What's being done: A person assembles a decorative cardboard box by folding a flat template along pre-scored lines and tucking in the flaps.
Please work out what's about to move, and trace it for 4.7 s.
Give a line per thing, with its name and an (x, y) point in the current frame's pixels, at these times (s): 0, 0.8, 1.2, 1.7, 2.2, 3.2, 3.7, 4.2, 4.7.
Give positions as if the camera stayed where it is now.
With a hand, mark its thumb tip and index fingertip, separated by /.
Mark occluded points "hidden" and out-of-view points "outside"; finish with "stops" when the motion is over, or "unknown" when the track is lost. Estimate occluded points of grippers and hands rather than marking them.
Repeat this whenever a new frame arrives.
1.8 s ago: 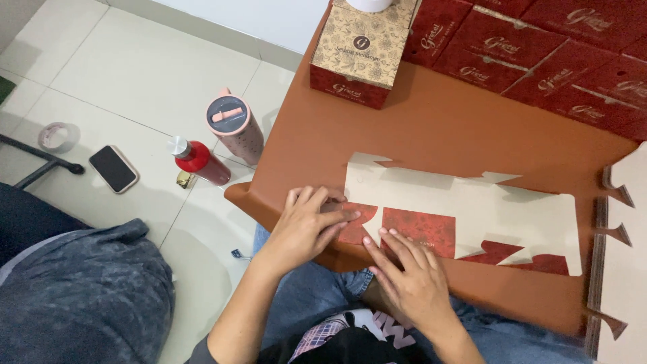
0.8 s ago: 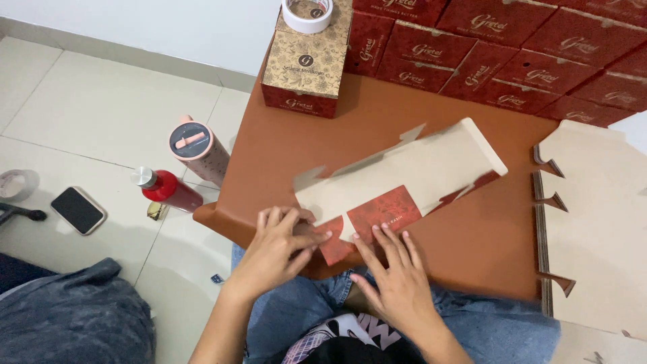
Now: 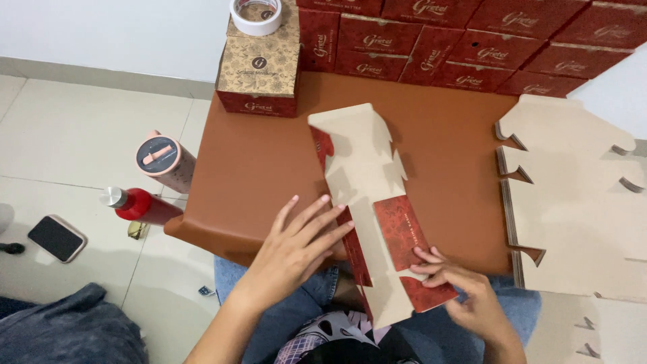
red and tan cardboard box: (372, 212) (382, 193) (379, 196) (373, 192) (372, 188) (407, 189) (406, 186) stops
left hand: (329, 253)/(347, 223) (395, 236)/(389, 231) (391, 236)/(386, 235) (389, 229)/(387, 229) (398, 243)/(407, 241) (368, 257)/(373, 241) (357, 240)/(349, 240) (367, 237)/(371, 227) (376, 232)/(380, 216)
right hand: (440, 298)/(423, 290) (434, 298)/(437, 284) (433, 265)/(440, 254) (419, 255)/(418, 246) (491, 222)/(454, 185) (410, 222)/(389, 196) (398, 231)/(401, 229) (403, 226)/(399, 226) (456, 210)/(452, 187)

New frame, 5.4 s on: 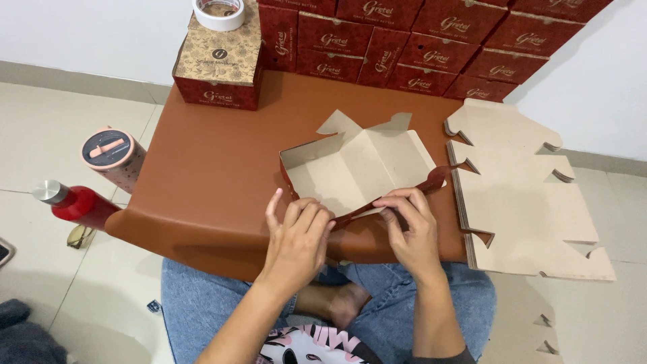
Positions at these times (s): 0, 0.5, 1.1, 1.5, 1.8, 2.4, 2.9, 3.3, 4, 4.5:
left hand: (332, 220)/(332, 216) (331, 219)/(335, 216) (338, 227)/(340, 217) (326, 238)/(338, 224) (326, 240)/(355, 221) (344, 208)/(342, 204) (350, 210)/(362, 202) (354, 223)/(368, 209) (308, 114)/(303, 116) (338, 91)/(327, 89)
right hand: (383, 206)/(377, 205) (373, 209)/(373, 203) (359, 221)/(349, 219) (361, 242)/(360, 223) (410, 238)/(395, 221) (375, 231)/(371, 225) (372, 232)/(370, 224) (370, 237)/(373, 223) (431, 128)/(417, 126) (430, 109)/(421, 106)

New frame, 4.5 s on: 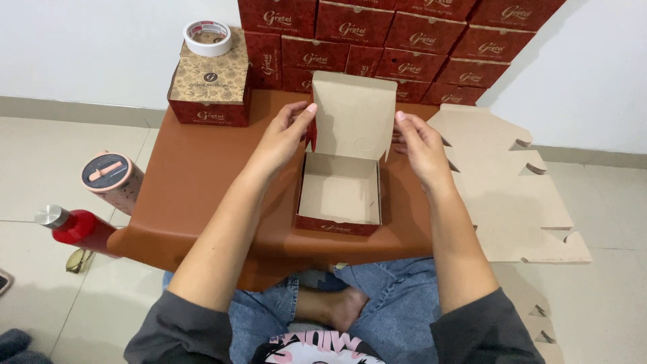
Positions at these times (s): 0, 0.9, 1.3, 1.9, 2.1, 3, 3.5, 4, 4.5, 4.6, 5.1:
red and tan cardboard box: (346, 170) (343, 194) (344, 192) (349, 192) (347, 188) (346, 190) (344, 188) (350, 183) (333, 170) (302, 157) (160, 80)
left hand: (314, 106)/(305, 105) (298, 196)/(312, 159) (300, 194)/(309, 156) (307, 197)/(314, 160) (301, 198)/(316, 161) (316, 210)/(326, 187) (319, 211)/(323, 187) (311, 204)/(315, 176) (294, 198)/(287, 167) (255, 178)/(255, 155) (105, 87)/(109, 84)
right hand: (400, 116)/(393, 115) (382, 195)/(385, 169) (372, 190)/(386, 165) (380, 193)/(386, 164) (392, 203)/(384, 171) (377, 210)/(368, 191) (373, 214)/(363, 197) (369, 217)/(363, 193) (351, 208)/(348, 183) (323, 197)/(318, 169) (225, 57)/(217, 41)

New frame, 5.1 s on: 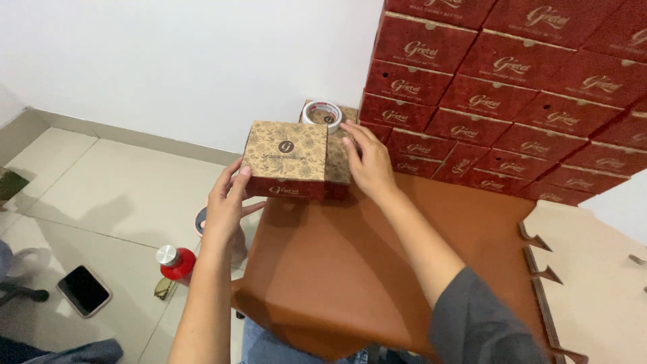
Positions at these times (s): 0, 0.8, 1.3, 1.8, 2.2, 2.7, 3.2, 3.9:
red and tan cardboard box: (286, 159) (290, 81) (323, 102) (330, 107) (330, 107) (327, 117) stops
white tape roll: (322, 115) (326, 143) (320, 163) (319, 161) (320, 161) (321, 168) stops
closed red box with floral lid: (337, 172) (337, 172) (337, 172) (337, 172) (337, 172) (318, 168) (320, 167) (327, 180)
left hand: (247, 168)/(244, 159) (259, 86)/(251, 85) (298, 102)/(290, 102) (300, 103)/(300, 102) (298, 101)/(294, 102) (287, 132)/(291, 126) (289, 132)/(297, 126) (322, 215)/(298, 187)
right hand: (347, 143)/(341, 127) (338, 160)/(331, 158) (325, 187)/(323, 174) (328, 187)/(325, 170) (329, 187)/(328, 171) (336, 186)/(343, 155) (338, 188)/(343, 156) (432, 309)/(451, 275)

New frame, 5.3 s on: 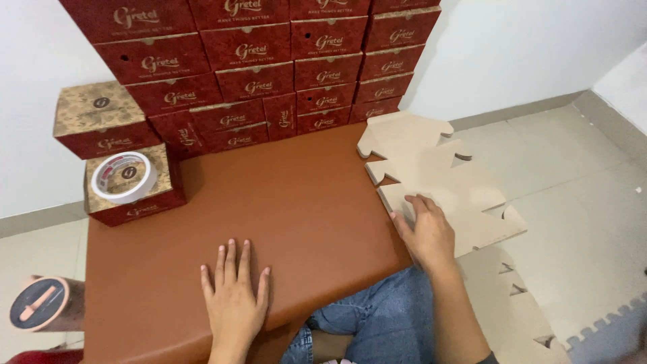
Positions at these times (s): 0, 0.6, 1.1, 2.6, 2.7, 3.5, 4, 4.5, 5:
flat cardboard box template: (440, 182) (442, 185) (443, 184) (292, 228) (295, 230) (286, 211) (288, 217) (287, 218) (289, 241)
left hand: (267, 272)/(243, 244) (271, 273)/(247, 243) (268, 273)/(244, 243) (246, 346)/(236, 294) (235, 347)/(253, 308) (243, 293)/(222, 268) (240, 298)/(249, 277) (277, 328)/(248, 270) (224, 348)/(249, 303)
right hand: (396, 215)/(407, 203) (418, 213)/(416, 210) (417, 210)/(422, 217) (247, 299)/(239, 260) (272, 321)/(267, 272) (332, 259)/(328, 234) (246, 334)/(253, 281) (327, 286)/(332, 239) (383, 297)/(348, 270)

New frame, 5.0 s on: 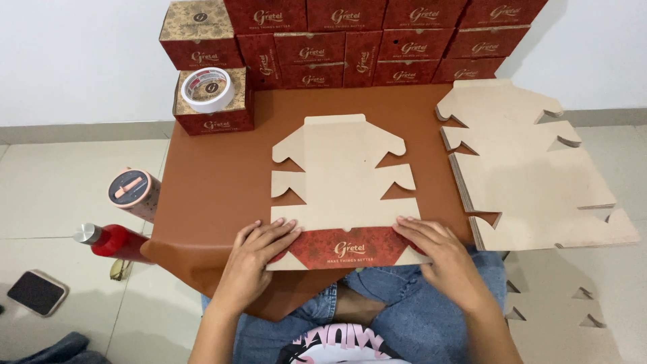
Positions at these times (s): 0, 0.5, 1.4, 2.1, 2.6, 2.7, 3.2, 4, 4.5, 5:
flat cardboard box template: (342, 197) (345, 180) (344, 178) (342, 178) (343, 175) (342, 174) (336, 181) (344, 213) (337, 200) (336, 194)
left hand: (271, 261)/(299, 228) (290, 193)/(277, 182) (284, 194)/(286, 169) (284, 192)/(286, 169) (276, 191)/(283, 167) (277, 189)/(283, 167) (308, 186)/(285, 129) (289, 237)/(300, 221) (298, 202)/(284, 177) (288, 199)/(290, 180)
right hand: (427, 261)/(396, 225) (398, 198)/(414, 175) (292, 208)/(296, 172) (361, 194)/(369, 164) (307, 198)/(308, 168) (334, 191)/(334, 161) (373, 172)/(378, 142) (412, 234)/(390, 219) (378, 194)/(382, 167) (286, 205)/(295, 175)

